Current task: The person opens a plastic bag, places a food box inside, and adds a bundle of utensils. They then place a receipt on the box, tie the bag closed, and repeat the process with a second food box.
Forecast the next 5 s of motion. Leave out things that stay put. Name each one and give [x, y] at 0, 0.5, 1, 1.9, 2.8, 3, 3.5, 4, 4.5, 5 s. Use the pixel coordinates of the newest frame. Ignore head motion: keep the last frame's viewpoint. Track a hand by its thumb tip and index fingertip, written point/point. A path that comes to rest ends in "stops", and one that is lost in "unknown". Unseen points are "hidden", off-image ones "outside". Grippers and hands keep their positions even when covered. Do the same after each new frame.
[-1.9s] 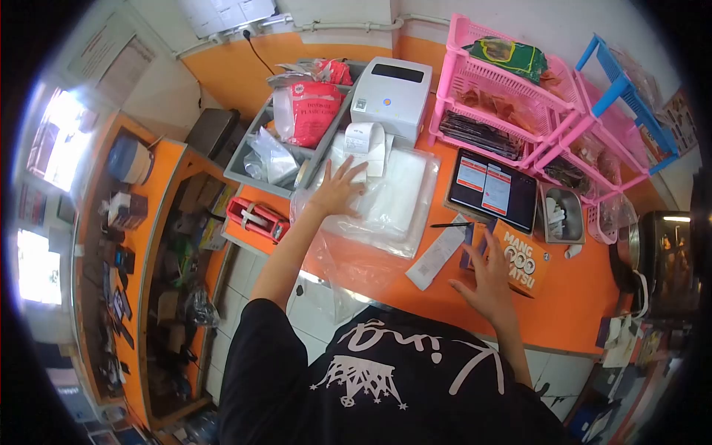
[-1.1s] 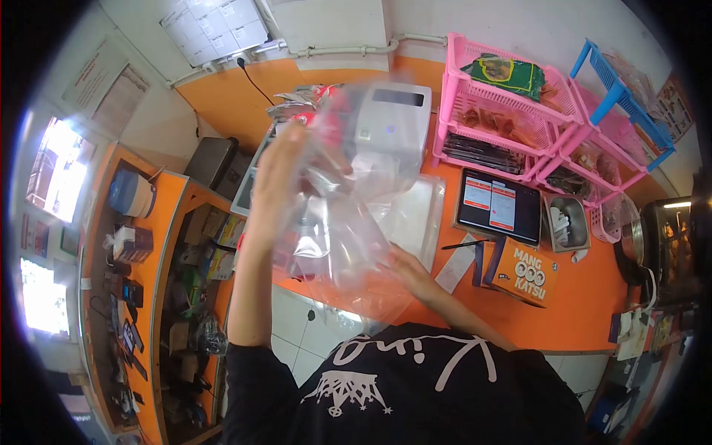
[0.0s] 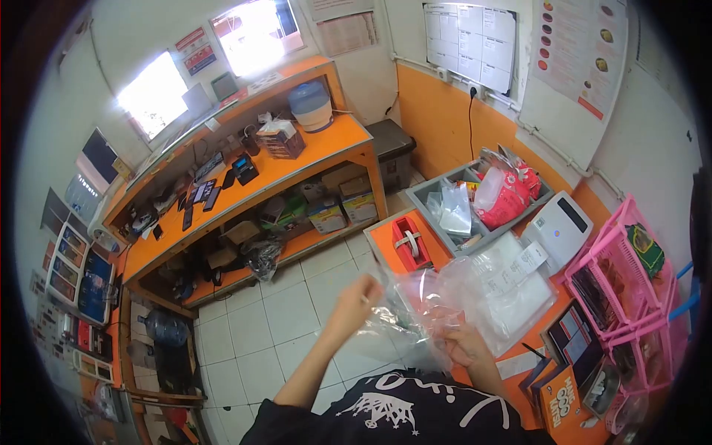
clear plastic bag: [406, 311] [473, 307] [466, 360] outside outside outside outside [507, 444] outside [519, 443]
orange Mang Katsu food box: [562, 403] [562, 403] [562, 403] [562, 403] [562, 403] [562, 403] [562, 403] [559, 398] outside [516, 440]
left hand: [381, 288]/[376, 286] [403, 342]/[405, 341] [400, 316]/[421, 317] outside outside [530, 415]/[540, 396] [506, 435]/[526, 420] [488, 441]/[512, 417] [487, 430]/[512, 404] [485, 440]/[520, 406]
right hand: [439, 327]/[437, 314] [517, 294]/[521, 306] [545, 328]/[543, 345] unknown

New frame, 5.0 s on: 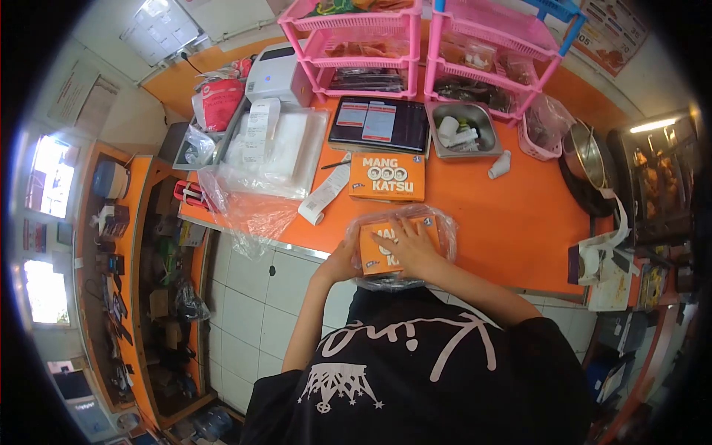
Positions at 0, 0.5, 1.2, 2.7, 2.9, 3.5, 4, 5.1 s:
clear plastic bag: [406, 245] [400, 253] [397, 250] [369, 201] stops
orange Mang Katsu food box: [387, 176] [383, 176] [392, 250] [372, 200] stops
bundle of wrapped black utensils: hidden hidden hidden [360, 84] [360, 84] [348, 86] [305, 120] [279, 105]
left hand: [366, 268]/[357, 215] [365, 273]/[357, 229] [347, 265]/[340, 223] [270, 195]/[289, 156] [243, 182]/[253, 155] [333, 118]/[336, 112] [294, 117]/[296, 108] [263, 113]/[260, 101]
right hand: [399, 258]/[375, 227] [391, 197]/[367, 152] [399, 273]/[374, 236] [374, 86]/[367, 74] [359, 57]/[362, 47] [355, 96]/[353, 88] [297, 113]/[303, 97] [257, 93]/[257, 72]

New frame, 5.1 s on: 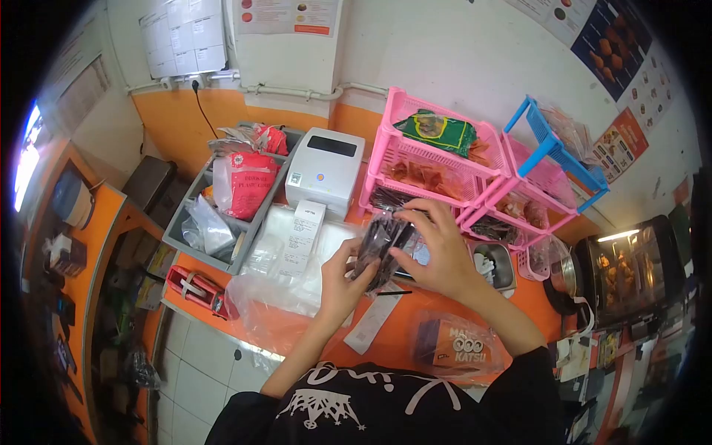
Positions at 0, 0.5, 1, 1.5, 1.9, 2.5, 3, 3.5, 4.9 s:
bundle of wrapped black utensils: [380, 245] [369, 238] [353, 241] [365, 249] [363, 236] [340, 242] [313, 239] [335, 245] [357, 264]
left hand: [375, 259]/[370, 240] [370, 249]/[355, 233] [356, 243]/[344, 232] [359, 240]/[352, 223] [353, 251]/[343, 231] [335, 244]/[324, 227] [307, 236]/[289, 225] [327, 257]/[311, 244] [344, 251]/[337, 237]
right hand: [399, 247]/[408, 222] [402, 240]/[411, 239] [374, 304]/[366, 298] [393, 309]/[395, 303] [408, 267]/[404, 260] [364, 284]/[361, 283] [418, 280]/[419, 275] [348, 256]/[362, 238] [368, 293]/[376, 283]

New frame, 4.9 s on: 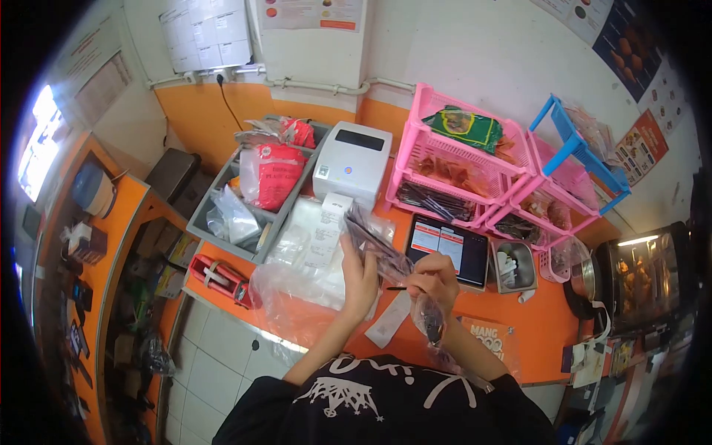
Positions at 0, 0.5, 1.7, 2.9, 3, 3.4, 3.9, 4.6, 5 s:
clear plastic bag: [481, 343] [481, 343] [481, 343] [520, 342] [521, 343] [506, 334] [490, 332] stops
bundle of wrapped black utensils: [384, 256] [387, 281] [497, 252] [518, 369] [497, 360] [493, 338] [489, 317] stops
white paper receipt: [389, 319] [389, 319] [389, 319] [389, 319] [389, 319] [389, 319] [401, 308] [415, 317] [445, 310]
left hand: [371, 243]/[365, 229] [385, 250]/[384, 243] [428, 281]/[429, 261] [491, 333]/[507, 321] [498, 329]/[506, 324] [496, 337]/[512, 330] [394, 327]/[379, 305] [398, 351]/[395, 309] [389, 313]/[386, 313]
right hand: [395, 284]/[404, 274] [384, 304]/[391, 299] [529, 219]/[515, 223] [527, 367]/[528, 356] [501, 354]/[502, 341] [475, 309]/[471, 296] [525, 326]/[527, 323] [422, 294]/[422, 283] [447, 314]/[440, 307]

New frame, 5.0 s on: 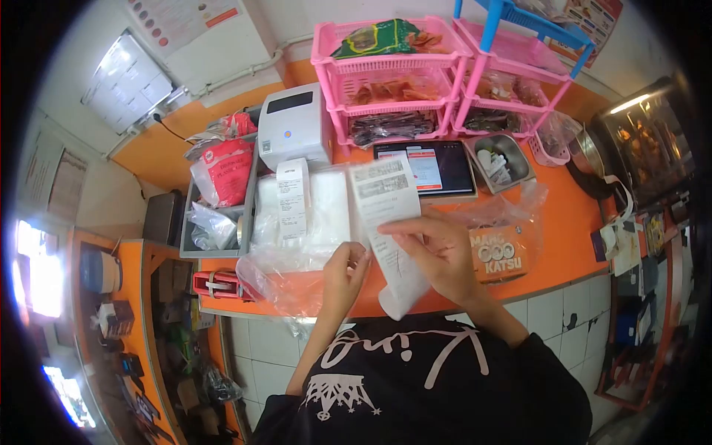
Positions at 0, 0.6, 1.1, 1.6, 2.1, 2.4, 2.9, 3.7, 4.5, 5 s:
clear plastic bag: [498, 239] [498, 239] [498, 239] [498, 239] [503, 240] [498, 237] [506, 246] [491, 249] [497, 251] [472, 247]
white paper receipt: [392, 231] [346, 254] [363, 239] [353, 249] [605, 196] [606, 185] [523, 252] [536, 241] stops
left hand: [367, 255]/[367, 255] [334, 216]/[358, 203] [351, 218]/[384, 210] [314, 219]/[333, 206] [514, 253]/[498, 220] [483, 213]/[474, 211] [488, 240]/[488, 233] [513, 261]/[515, 247] [523, 254]/[518, 239] [504, 235]/[498, 221]
right hand: [401, 236]/[387, 229] [373, 279]/[349, 267] [379, 233]/[397, 190] [392, 274]/[384, 268] [564, 194]/[555, 186] [556, 183]/[543, 183] [493, 250]/[498, 240] [528, 243]/[524, 240] [556, 224]/[548, 216] [529, 260]/[536, 222]

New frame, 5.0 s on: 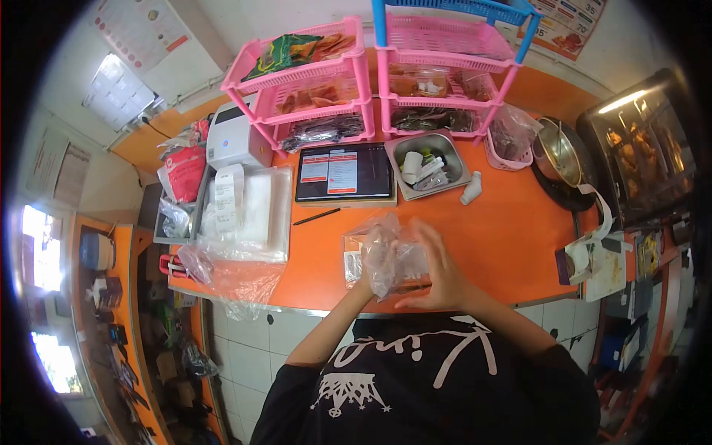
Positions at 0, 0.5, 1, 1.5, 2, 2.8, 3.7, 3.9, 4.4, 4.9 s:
clear plastic bag: [384, 254] [394, 269] [393, 247] [389, 253] [381, 241] [324, 271] [337, 283] [338, 288] [337, 286] [325, 280]
orange Mang Katsu food box: [386, 257] [386, 257] [399, 251] [397, 250] [383, 238] [341, 270] [339, 278] [337, 278] [336, 283] [334, 284]
white paper receipt: [380, 263] [380, 263] [407, 236] [415, 243] [394, 237] hidden [336, 262] stops
thin white cable tie: hidden hidden hidden hidden hidden [379, 207] [374, 212] [346, 244] [333, 261] [325, 283]
left hand: [403, 246]/[396, 231] [411, 299]/[420, 288] [397, 284]/[391, 230] [417, 250]/[398, 212] [392, 221]/[385, 214] [296, 278]/[295, 268] [326, 283]/[321, 276] [322, 293]/[322, 280] [319, 287]/[321, 273] [316, 273]/[318, 270]
right hand: [403, 279]/[410, 237] [393, 263]/[378, 248] [384, 242]/[385, 231] [368, 268]/[365, 253] [429, 301]/[431, 282] [361, 302]/[352, 253] [386, 216]/[387, 213] [353, 249]/[355, 244] [341, 266]/[341, 260] [337, 292]/[330, 288]

